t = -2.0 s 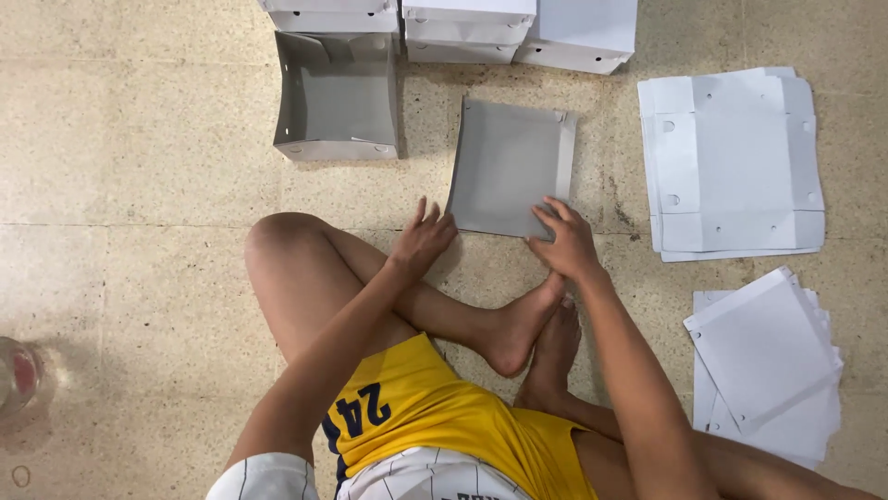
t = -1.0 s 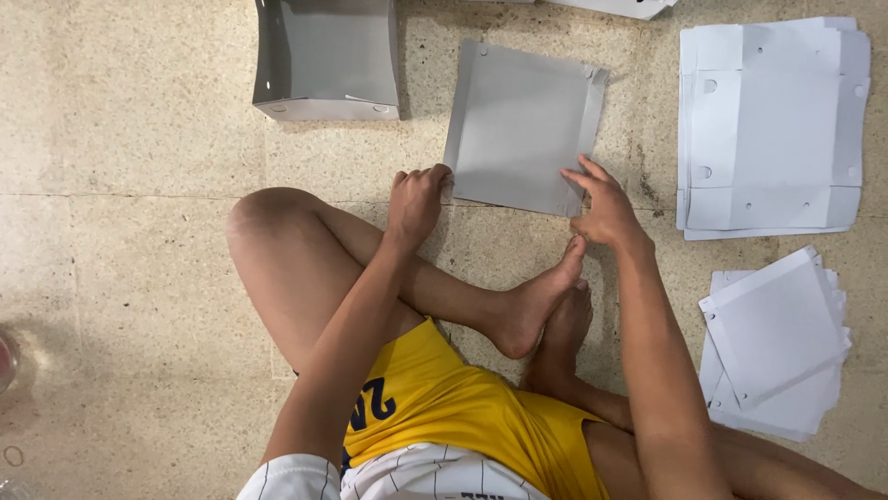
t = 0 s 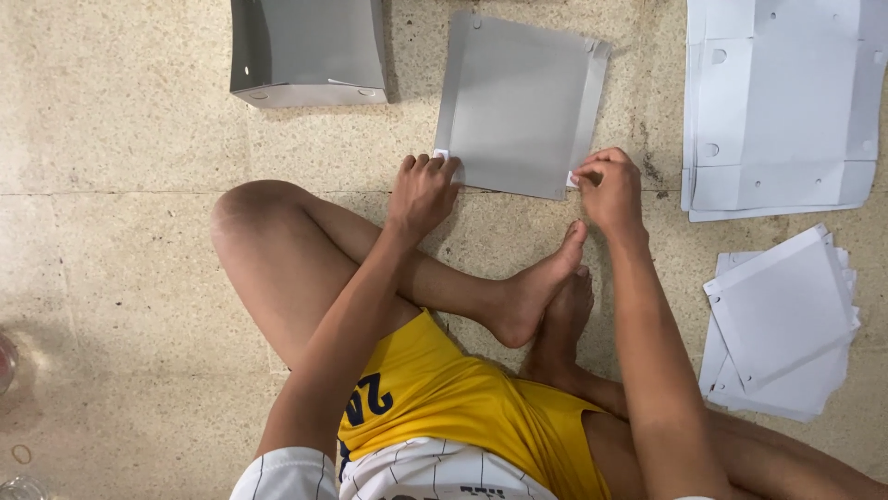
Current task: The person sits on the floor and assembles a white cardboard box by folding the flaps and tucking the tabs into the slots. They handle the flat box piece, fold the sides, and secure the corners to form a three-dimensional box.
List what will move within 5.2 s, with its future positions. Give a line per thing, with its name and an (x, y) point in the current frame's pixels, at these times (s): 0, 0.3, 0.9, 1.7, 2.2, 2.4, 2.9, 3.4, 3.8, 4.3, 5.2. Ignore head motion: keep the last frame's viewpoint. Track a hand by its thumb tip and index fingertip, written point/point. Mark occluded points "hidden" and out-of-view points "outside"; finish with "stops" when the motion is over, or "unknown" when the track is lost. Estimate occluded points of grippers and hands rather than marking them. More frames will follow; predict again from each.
shallow white cardboard box lid: (520, 106) (525, 102) (522, 100) (526, 96) (529, 92) (530, 92) (508, 115) (492, 120) (497, 104) (501, 102) (498, 124)
left hand: (457, 187)/(455, 167) (452, 167)/(452, 175) (471, 159)/(462, 172) (500, 145)/(480, 152) (524, 163)/(521, 92) (527, 163)/(526, 92) (475, 213)/(504, 172) (465, 216)/(434, 179) (448, 192)/(435, 172) (435, 180)/(427, 164) (470, 216)/(467, 214)
right hand: (576, 180)/(576, 173) (577, 185)/(572, 175) (556, 172)/(558, 167) (547, 155)/(570, 166) (523, 158)/(543, 122) (523, 155)/(537, 97) (534, 141)/(540, 124) (565, 174)/(577, 157) (563, 163)/(569, 150) (554, 155)/(561, 155) (597, 159)/(604, 132)

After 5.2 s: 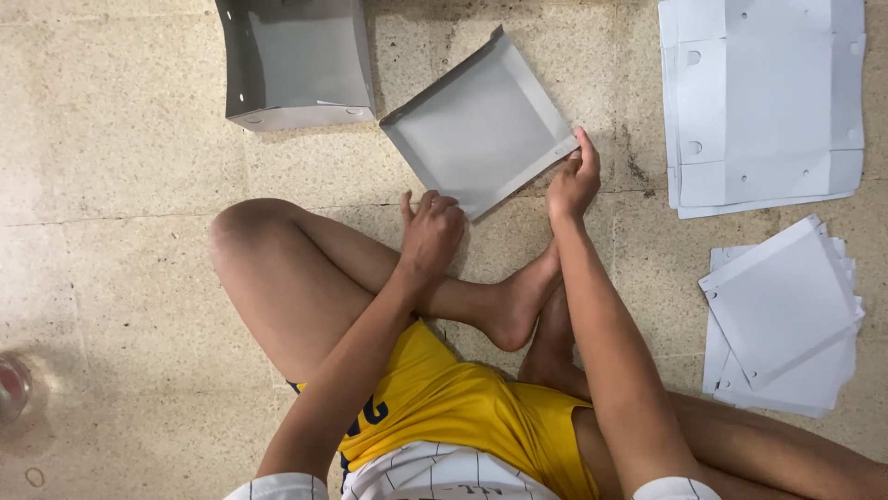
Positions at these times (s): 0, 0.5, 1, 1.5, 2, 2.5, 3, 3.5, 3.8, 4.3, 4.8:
shallow white cardboard box lid: (481, 128) (479, 126) (490, 111) (484, 110) (487, 113) (482, 91) (476, 90) (459, 114) (507, 152) (513, 157) (529, 144)
left hand: (460, 219)/(457, 217) (450, 209)/(450, 208) (464, 201)/(454, 180) (448, 184)/(425, 160) (449, 187)/(442, 162) (453, 184)/(443, 160) (449, 80)/(460, 65) (499, 214)/(507, 207) (522, 247)/(533, 242) (568, 249)/(559, 239) (551, 239)/(549, 232)
right hand: (580, 156)/(585, 129) (573, 163)/(567, 156) (563, 160)/(569, 141) (541, 169)/(552, 151) (542, 170)/(550, 155) (550, 135)/(561, 119) (577, 177)/(566, 167) (547, 192)/(553, 120) (542, 221)/(544, 172) (551, 210)/(561, 179) (569, 198)/(556, 188)

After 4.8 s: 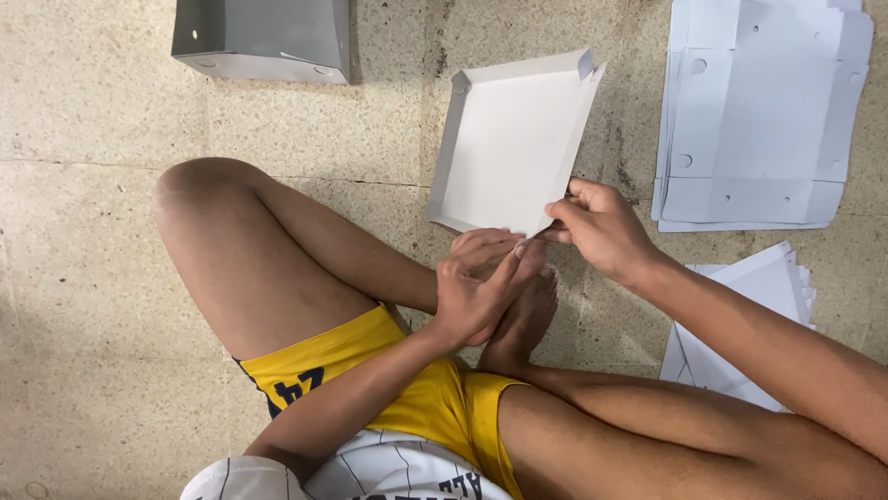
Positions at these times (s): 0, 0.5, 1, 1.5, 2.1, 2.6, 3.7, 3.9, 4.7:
shallow white cardboard box lid: (513, 146) (513, 142) (495, 127) (472, 136) (459, 166) (477, 202) (513, 158) (503, 160) (477, 142)
left hand: (523, 251)/(523, 242) (517, 238)/(518, 235) (518, 221)/(515, 208) (520, 236)/(514, 210) (503, 277)/(492, 245) (404, 260)/(401, 230) (485, 266)/(478, 242) (523, 271)/(515, 244) (536, 238)/(527, 211)
right hand: (549, 207)/(537, 194) (549, 203)/(535, 187) (531, 225)/(518, 192) (531, 231)/(526, 194) (526, 268)/(505, 238) (561, 187)/(566, 154) (565, 181)/(599, 128) (522, 247)/(540, 190) (544, 230)/(552, 214)

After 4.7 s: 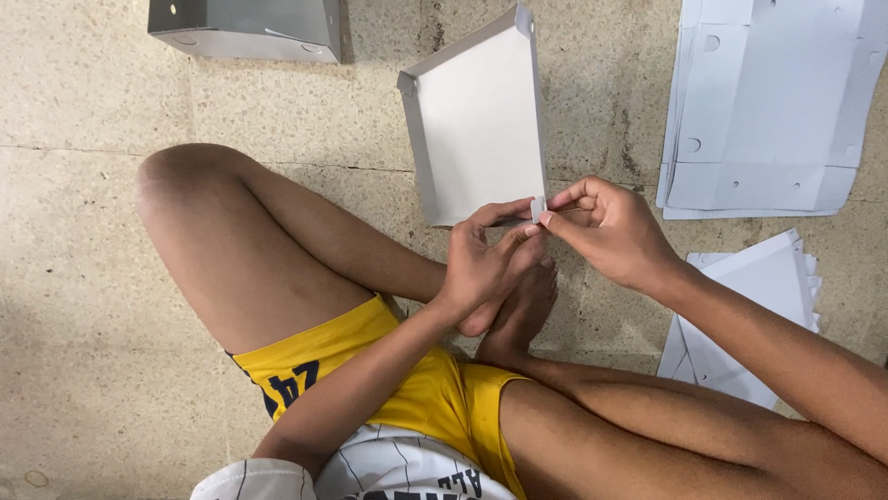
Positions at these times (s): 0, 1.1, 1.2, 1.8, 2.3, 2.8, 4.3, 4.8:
shallow white cardboard box lid: (476, 125) (475, 126) (473, 126) (457, 133) (454, 128) (455, 126) (506, 128) (505, 117)
left hand: (538, 227)/(528, 198) (536, 224)/(537, 208) (536, 224)/(536, 209) (535, 222)/(531, 210) (523, 215)/(521, 199) (519, 215)/(515, 184) (452, 240)/(457, 241) (445, 209)/(424, 187)
right hand: (546, 219)/(554, 202) (547, 211)/(550, 211) (546, 212)/(548, 209) (538, 220)/(540, 215) (543, 226)/(530, 216) (537, 219)/(523, 211) (570, 189)/(567, 159) (548, 194)/(549, 171)

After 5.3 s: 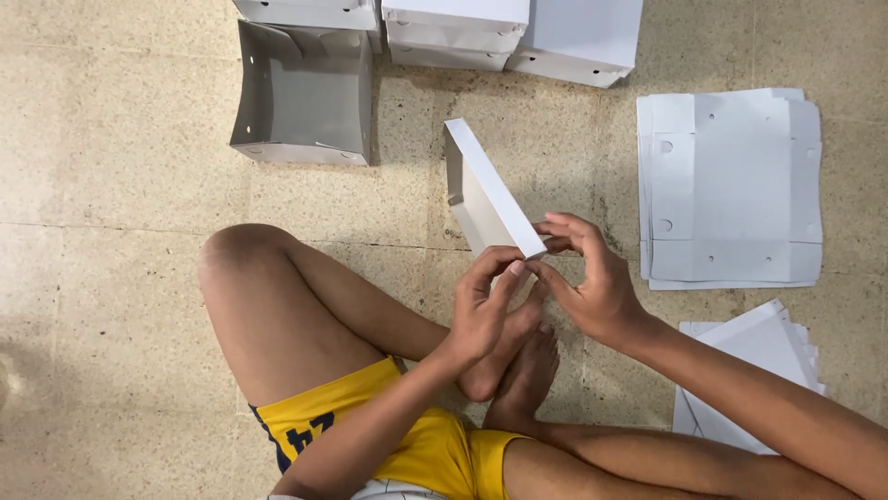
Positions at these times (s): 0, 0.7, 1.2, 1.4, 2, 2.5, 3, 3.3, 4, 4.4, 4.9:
shallow white cardboard box lid: (488, 197) (460, 213) (455, 209) (452, 211) (449, 216) (450, 220) (451, 218) (452, 223) (471, 208) (472, 187) (446, 191)
left hand: (521, 264)/(531, 258) (525, 270)/(528, 258) (520, 265)/(520, 253) (522, 264)/(521, 252) (523, 270)/(520, 258) (524, 273)/(522, 259) (515, 269)/(516, 261) (514, 273)/(511, 267) (536, 280)/(528, 273) (521, 244)/(522, 244) (382, 243)/(382, 210)
right hand: (531, 265)/(543, 215) (527, 268)/(533, 237) (529, 265)/(533, 243) (528, 263)/(531, 250) (533, 265)/(529, 257) (530, 268)/(530, 258) (529, 274)/(526, 266) (528, 276)/(520, 262) (535, 276)/(536, 261) (551, 281)/(552, 249) (593, 284)/(595, 276)

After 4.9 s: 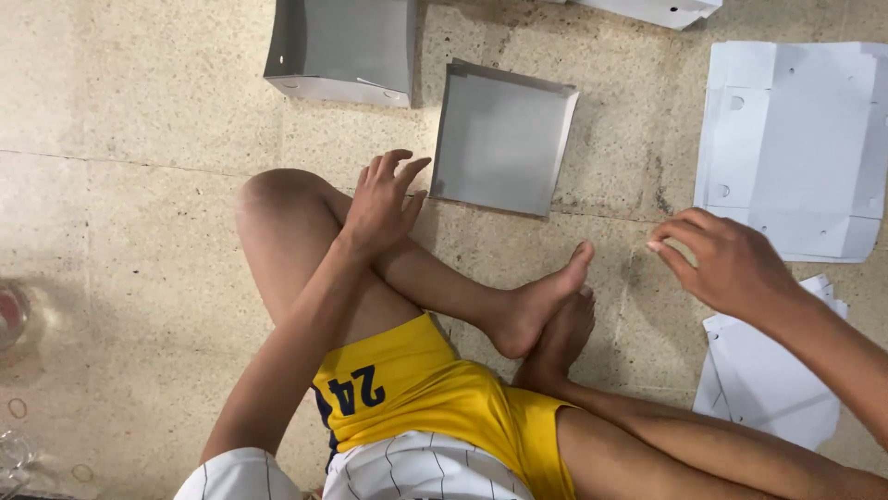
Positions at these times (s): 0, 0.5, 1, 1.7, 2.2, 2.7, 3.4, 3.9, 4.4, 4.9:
shallow white cardboard box lid: (502, 139) (504, 135) (511, 129) (505, 128) (500, 128) (509, 126) (540, 114) (514, 127) (517, 138) (511, 131)
left hand: (428, 193)/(431, 157) (428, 198)/(430, 187) (439, 190)/(439, 183) (441, 191)/(431, 150) (446, 194)/(444, 163) (448, 189)/(448, 170) (459, 195)/(459, 139) (473, 205)/(483, 163) (482, 209)/(478, 174) (460, 197)/(446, 148)
right hand: (656, 249)/(657, 241) (540, 220)/(548, 209) (542, 205)/(548, 203) (545, 202)/(572, 171) (543, 197)/(557, 171) (552, 195)/(563, 174) (575, 197)/(588, 184) (585, 207)/(596, 178) (580, 208)/(611, 168) (574, 211)/(586, 167)

